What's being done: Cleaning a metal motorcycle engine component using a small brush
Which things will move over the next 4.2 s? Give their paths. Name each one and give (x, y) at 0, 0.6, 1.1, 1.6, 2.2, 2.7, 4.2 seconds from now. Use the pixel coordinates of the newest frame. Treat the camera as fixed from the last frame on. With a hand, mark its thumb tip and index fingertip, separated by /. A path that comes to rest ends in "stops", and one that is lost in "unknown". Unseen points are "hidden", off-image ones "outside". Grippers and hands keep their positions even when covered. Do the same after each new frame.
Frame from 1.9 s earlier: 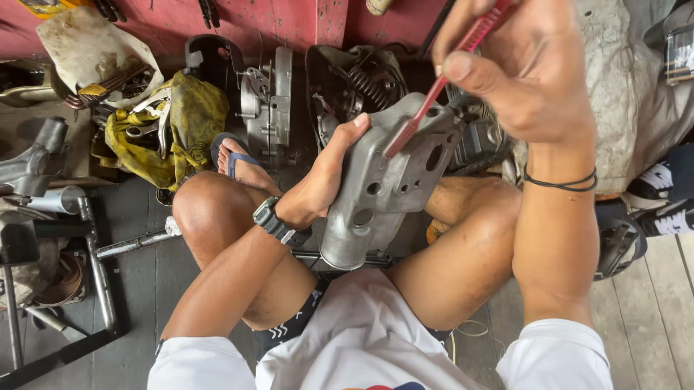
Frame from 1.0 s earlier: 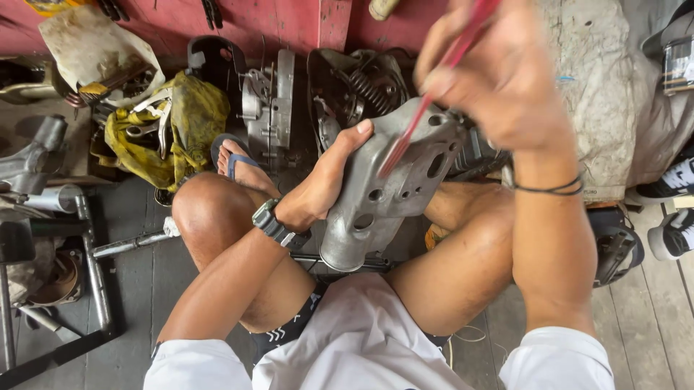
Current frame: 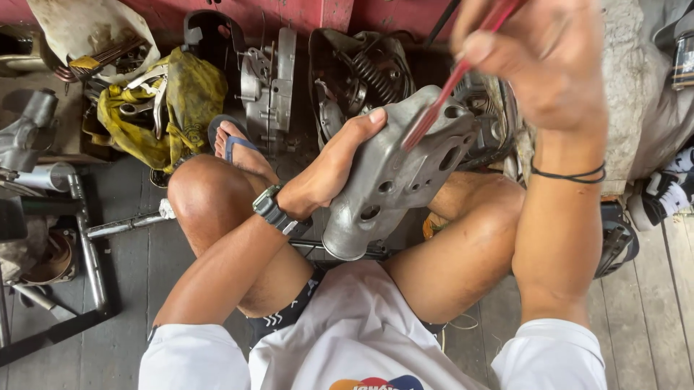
gray metal engine housing: (399, 170) (398, 169) (398, 160) (392, 146) (395, 147) (389, 144) (389, 142)
red toothbrush: (468, 60) (479, 56) (474, 56) (457, 59) (463, 51) (446, 73) (454, 60)
left hand: (380, 111)/(403, 147) (376, 110)/(399, 145) (368, 105)/(399, 133) (358, 98)/(394, 106) (359, 101)/(394, 111) (357, 103)/(394, 92) (348, 95)/(388, 111)
right hand: (458, 42)/(479, 18) (477, 38)/outside (466, 33)/(485, 13) (439, 49)/(456, 52) (458, 32)/(473, 30) (419, 87)/(453, 43) (440, 54)/(448, 57)

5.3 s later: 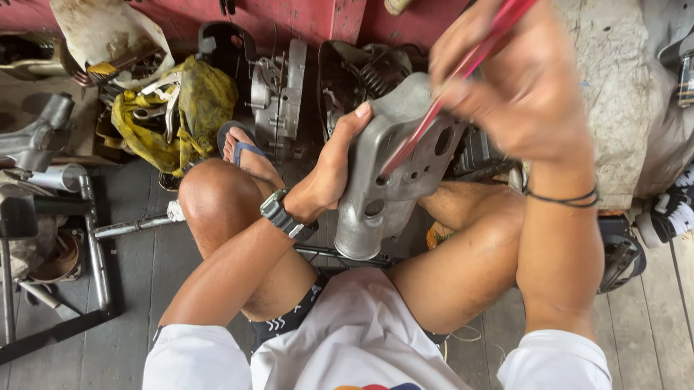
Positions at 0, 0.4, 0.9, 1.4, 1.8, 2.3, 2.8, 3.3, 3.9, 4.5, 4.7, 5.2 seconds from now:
red toothbrush: (459, 76) (471, 65) (465, 70) (444, 85) (476, 64) (461, 77) (452, 82) (446, 86) (436, 90) (436, 95) (450, 85) (470, 69)
left hand: (362, 105)/(403, 133) (365, 103)/(405, 142) (364, 105)/(410, 129) (366, 106)/(402, 146) (365, 107)/(409, 135) (366, 109)/(411, 130) (373, 110)/(405, 145) (370, 110)/(406, 138) (377, 114)/(399, 143) (379, 116)/(406, 143) (379, 112)/(398, 148) (375, 110)/(404, 142)
right hand: (437, 85)/(477, 43) (459, 68)/(510, 22) (449, 70)/(491, 35) (418, 106)/(449, 62) (467, 57)/(480, 43) (436, 79)/(451, 69) (427, 106)/(459, 58) (418, 107)/(453, 59) (410, 118)/(439, 72) (414, 116)/(441, 70) (430, 102)/(460, 50) (457, 64)/(465, 66)

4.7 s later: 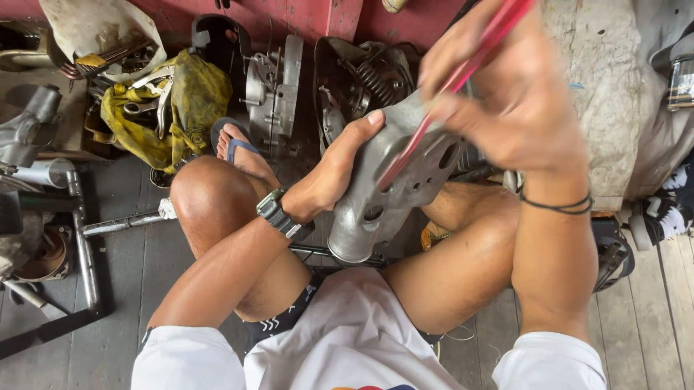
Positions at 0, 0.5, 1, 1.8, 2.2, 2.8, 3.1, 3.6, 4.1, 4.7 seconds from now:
red toothbrush: (453, 87) (473, 71) (445, 94) (453, 84) (462, 84) (495, 70) (487, 78) (473, 78) (473, 84) (471, 88)
left hand: (379, 112)/(397, 149) (375, 110)/(403, 143) (377, 112)/(401, 147) (378, 113)/(404, 140) (373, 110)/(401, 143) (382, 117)/(405, 149) (384, 121)/(423, 121) (388, 120)/(413, 144) (390, 127)/(424, 131) (385, 122)/(422, 128)
right hand: (433, 103)/(464, 52) (461, 65)/(468, 68) (424, 104)/(448, 66) (430, 101)/(468, 58) (451, 87)/(485, 48) (487, 62)/(493, 60) (480, 70)/(511, 30) (465, 66)/(470, 70) (460, 81)/(468, 76) (454, 89)/(472, 68)

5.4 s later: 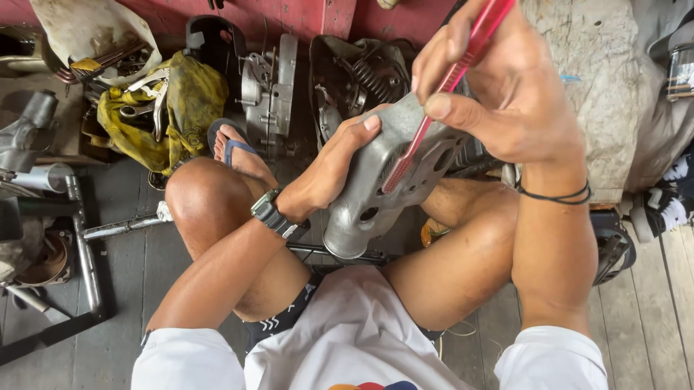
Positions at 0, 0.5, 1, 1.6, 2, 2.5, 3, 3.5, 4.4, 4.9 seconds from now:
gray metal engine housing: (395, 171) (393, 165) (394, 158) (385, 135) (384, 132) (383, 120) (403, 119) (411, 135) stops
red toothbrush: (448, 86) (472, 70) (488, 49) (502, 23) (470, 44) (498, 28) (522, 22) (495, 45) (495, 54) (515, 40)
left hand: (377, 117)/(415, 118) (371, 111)/(408, 108) (369, 110)/(404, 110) (351, 106)/(379, 75) (357, 113)/(372, 71) (392, 156)/(370, 57) (421, 181)/(391, 58) (425, 201)/(404, 80) stops
right hand: (425, 101)/(459, 54) (455, 74)/(505, 23) (480, 33)/(485, 33) (498, 3)/(513, 15) (448, 48)/(490, 5) (484, 17)/outside outside (485, 29)/(503, 19) (483, 44)/(536, 8) (500, 21)/outside

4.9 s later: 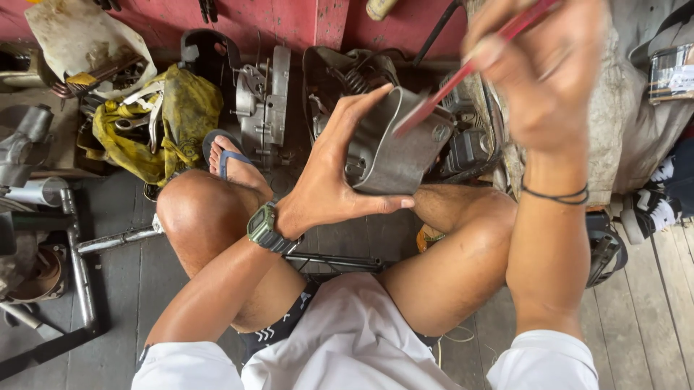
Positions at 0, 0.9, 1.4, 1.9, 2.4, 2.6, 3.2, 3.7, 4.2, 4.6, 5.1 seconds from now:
gray metal engine housing: (395, 142) (365, 151) (354, 157) (311, 174) (296, 156) (301, 150) (327, 142) (374, 145) (383, 134) (394, 134) (397, 139)
red toothbrush: (486, 54) (435, 85) (447, 101) (410, 116) (388, 112) (404, 85) (411, 83) (460, 85) (481, 93) (489, 91) (462, 93)
left hand: (411, 205)/(386, 90) (385, 217)/(349, 98) (378, 224)/(330, 99) (339, 244)/(275, 120) (327, 227)/(256, 108) (335, 218)/(264, 101) (356, 202)/(300, 92) (392, 201)/(366, 95) (416, 183)/(381, 85) (418, 188)/(396, 83) (412, 199)/(390, 89)
right hand: (471, 37)/outside (404, 107)/(445, 65) (424, 101)/(471, 61) (397, 119)/(428, 82) (365, 121)/(407, 71) (388, 81)/(436, 33) (382, 104)/(421, 59) (444, 92)/(474, 61) (472, 84)/(468, 96) (489, 76)/(475, 87) (446, 94)/(458, 88)

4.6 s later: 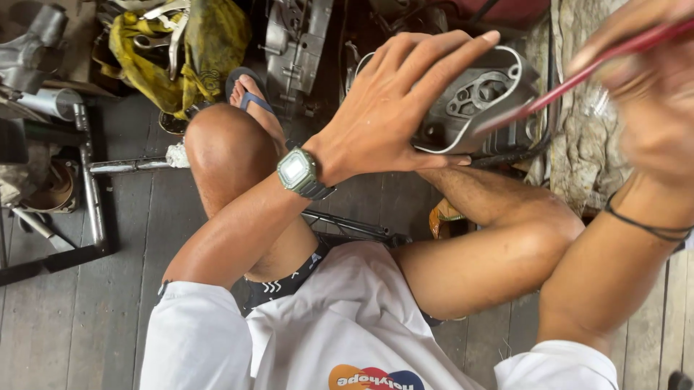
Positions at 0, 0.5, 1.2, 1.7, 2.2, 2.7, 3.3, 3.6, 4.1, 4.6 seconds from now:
gray metal engine housing: (464, 101) (468, 108) (460, 98) (460, 94) (453, 83) (452, 82) (453, 91) (451, 91) (455, 106) (454, 110)
red toothbrush: (596, 65) (572, 62) (593, 52) (596, 44) (602, 45) (614, 44) (596, 58) (584, 62) (603, 40) (581, 54)
left hand: (475, 169)/(484, 37) (467, 180)/(476, 43) (461, 177)/(459, 29) (462, 176)/(457, 26) (462, 163)/(441, 10) (457, 162)/(438, 7) (454, 176)/(441, 21) (452, 168)/(440, 18) (455, 185)/(452, 35) (455, 187)/(452, 37)
right hand: (606, 45)/(575, 58) (555, 60)/(564, 55) (593, 37)/outside (593, 30)/outside (590, 38)/(659, 2) (602, 40)/outside (561, 68)/(630, 19) (542, 84)/(610, 27) (570, 44)/outside (546, 59)/(616, 12)

